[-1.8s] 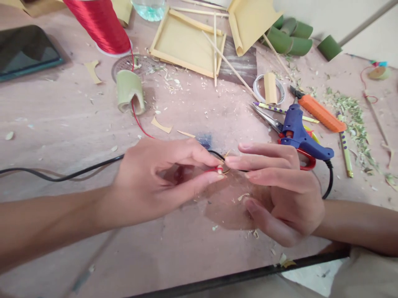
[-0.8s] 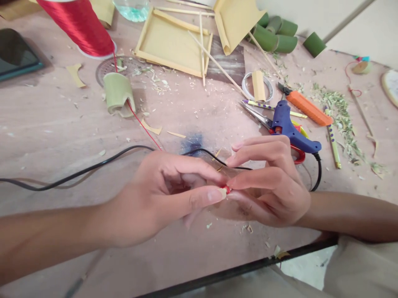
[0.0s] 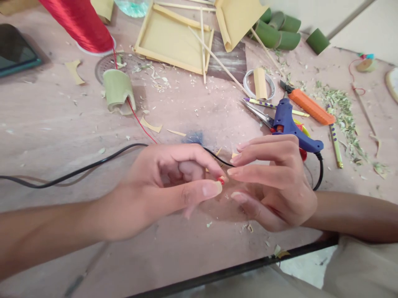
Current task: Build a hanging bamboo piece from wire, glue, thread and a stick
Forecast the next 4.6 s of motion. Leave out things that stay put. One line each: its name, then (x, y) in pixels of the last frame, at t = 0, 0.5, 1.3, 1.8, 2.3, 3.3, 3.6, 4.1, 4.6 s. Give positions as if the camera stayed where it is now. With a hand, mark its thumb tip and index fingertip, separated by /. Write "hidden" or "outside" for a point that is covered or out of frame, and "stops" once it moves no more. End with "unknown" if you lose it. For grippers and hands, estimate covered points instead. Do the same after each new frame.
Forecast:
tiny bamboo stick stopper: (221, 180) hidden hidden hidden (225, 187) hidden hidden hidden (220, 185)
left hand: (229, 187)/(220, 188) (226, 190)/(222, 186) (226, 187)/(221, 187) (226, 188)/(223, 185) (227, 195)/(228, 195) (226, 189)/(230, 196) (226, 190)/(229, 195) (227, 190)/(228, 191) (222, 191)/(224, 193)
right hand: (233, 194)/(229, 174) (240, 195)/(219, 180) (236, 193)/(217, 180) (232, 197)/(213, 176) (224, 195)/(226, 179) (235, 196)/(220, 181) (234, 199)/(220, 181) (237, 195)/(223, 185) (241, 194)/(232, 191)

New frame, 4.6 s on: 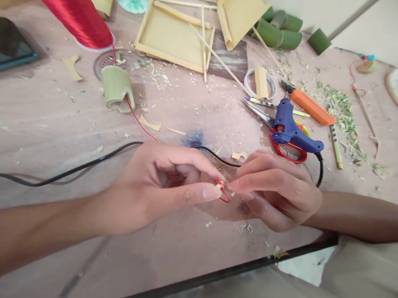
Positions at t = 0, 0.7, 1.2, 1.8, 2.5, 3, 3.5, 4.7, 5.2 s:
pale green notched bamboo piece: (118, 87) (118, 87) (118, 87) (152, 113) (184, 137) (242, 163) (235, 156) (210, 184) (209, 183)
red thread: (143, 128) (141, 128) (142, 128) (191, 170) (175, 70) (192, 82) (213, 91) (165, 115) (189, 124)
tiny bamboo stick stopper: (220, 185) (219, 186) (221, 185) (226, 191) (214, 203) hidden hidden hidden hidden
left hand: (222, 191)/(224, 193) (221, 192)/(222, 194) (222, 191)/(226, 192) (179, 109)/(142, 123) (204, 100)/(184, 129) (256, 130)/(257, 155) (271, 49)/(216, 123) (148, 58)/(130, 59) (185, 129)/(168, 102)
right hand: (241, 194)/(233, 192) (239, 197)/(228, 194) (237, 186)/(234, 177) (220, 189)/(227, 193) (230, 188)/(226, 177) (245, 165)/(227, 146) (235, 150)/(226, 151) (215, 193)/(210, 178) (215, 191)/(211, 179)

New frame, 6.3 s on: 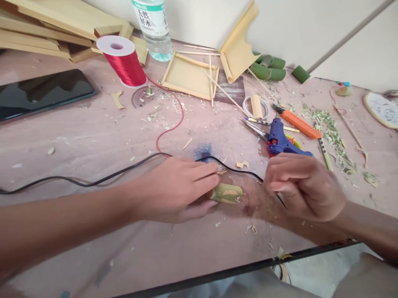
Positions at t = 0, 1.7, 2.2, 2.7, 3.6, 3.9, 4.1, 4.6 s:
orange utility knife: (298, 123) (322, 108) (261, 194) (253, 193) stops
right hand: (266, 182)/(271, 187) (312, 121)/(322, 114) (257, 202)/(250, 193) (250, 199)/(260, 202) (248, 194)/(253, 195) (251, 192)/(254, 196) (251, 192)/(251, 194) (253, 193)/(253, 192)

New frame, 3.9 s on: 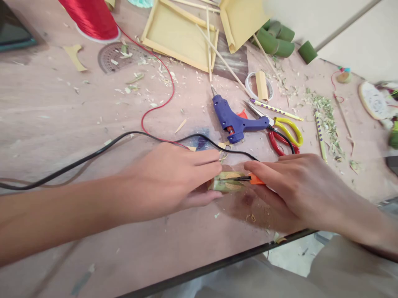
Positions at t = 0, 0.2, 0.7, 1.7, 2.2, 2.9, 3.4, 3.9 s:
orange utility knife: (254, 179) (254, 178) (257, 180) (258, 188) (255, 187) stops
left hand: (222, 187)/(211, 179) (223, 187)/(209, 182) (219, 185)/(208, 184) (215, 185)/(205, 183) (216, 184)/(203, 184) (223, 189)/(203, 184) (222, 195)/(203, 184) (224, 196)/(205, 184)
right hand: (253, 182)/(255, 185) (253, 181)/(252, 183) (254, 182)/(253, 181) (252, 186)/(249, 178) (249, 187)/(247, 178) stops

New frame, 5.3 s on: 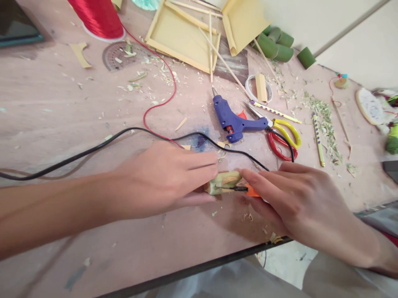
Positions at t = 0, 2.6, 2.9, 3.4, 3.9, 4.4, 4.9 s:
orange utility knife: (251, 190) (264, 154) (261, 152) (291, 152) (258, 182) (246, 183) (266, 196)
left hand: (217, 188)/(205, 182) (219, 195)/(208, 172) (218, 192)/(204, 170) (214, 186)/(203, 172) (216, 189)/(202, 174) stops
right hand: (248, 190)/(244, 177) (242, 199)/(241, 178) (262, 157)/(264, 152) (273, 159)/(278, 159) (255, 187)/(243, 180) (252, 191)/(244, 186) (255, 211)/(261, 212)

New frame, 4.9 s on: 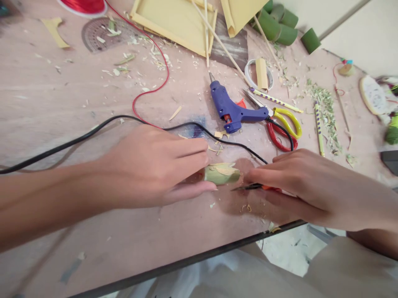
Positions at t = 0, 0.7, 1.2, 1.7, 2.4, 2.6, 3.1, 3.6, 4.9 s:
pale green notched bamboo piece: (222, 174) (221, 173) (221, 172) (222, 173) (226, 174) (226, 162) (223, 156) (224, 153) (212, 148)
orange utility knife: (265, 187) (244, 172) (240, 179) (242, 171) (285, 161) (292, 163) (258, 173) (255, 171) (274, 155)
left hand: (212, 184)/(199, 167) (212, 178)/(198, 167) (214, 179)/(198, 170) (213, 179)/(198, 170) (218, 180)/(214, 171) (231, 173)/(229, 158) (243, 187)/(241, 161) (243, 193)/(244, 158) (248, 178)/(228, 153)
right hand: (253, 202)/(259, 203) (243, 172)/(253, 178) (241, 180)/(259, 187) (243, 171)/(254, 180) (266, 166)/(266, 169) (282, 175)/(260, 158) (249, 184)/(243, 167) (240, 180)/(238, 166) (254, 165)/(253, 147)

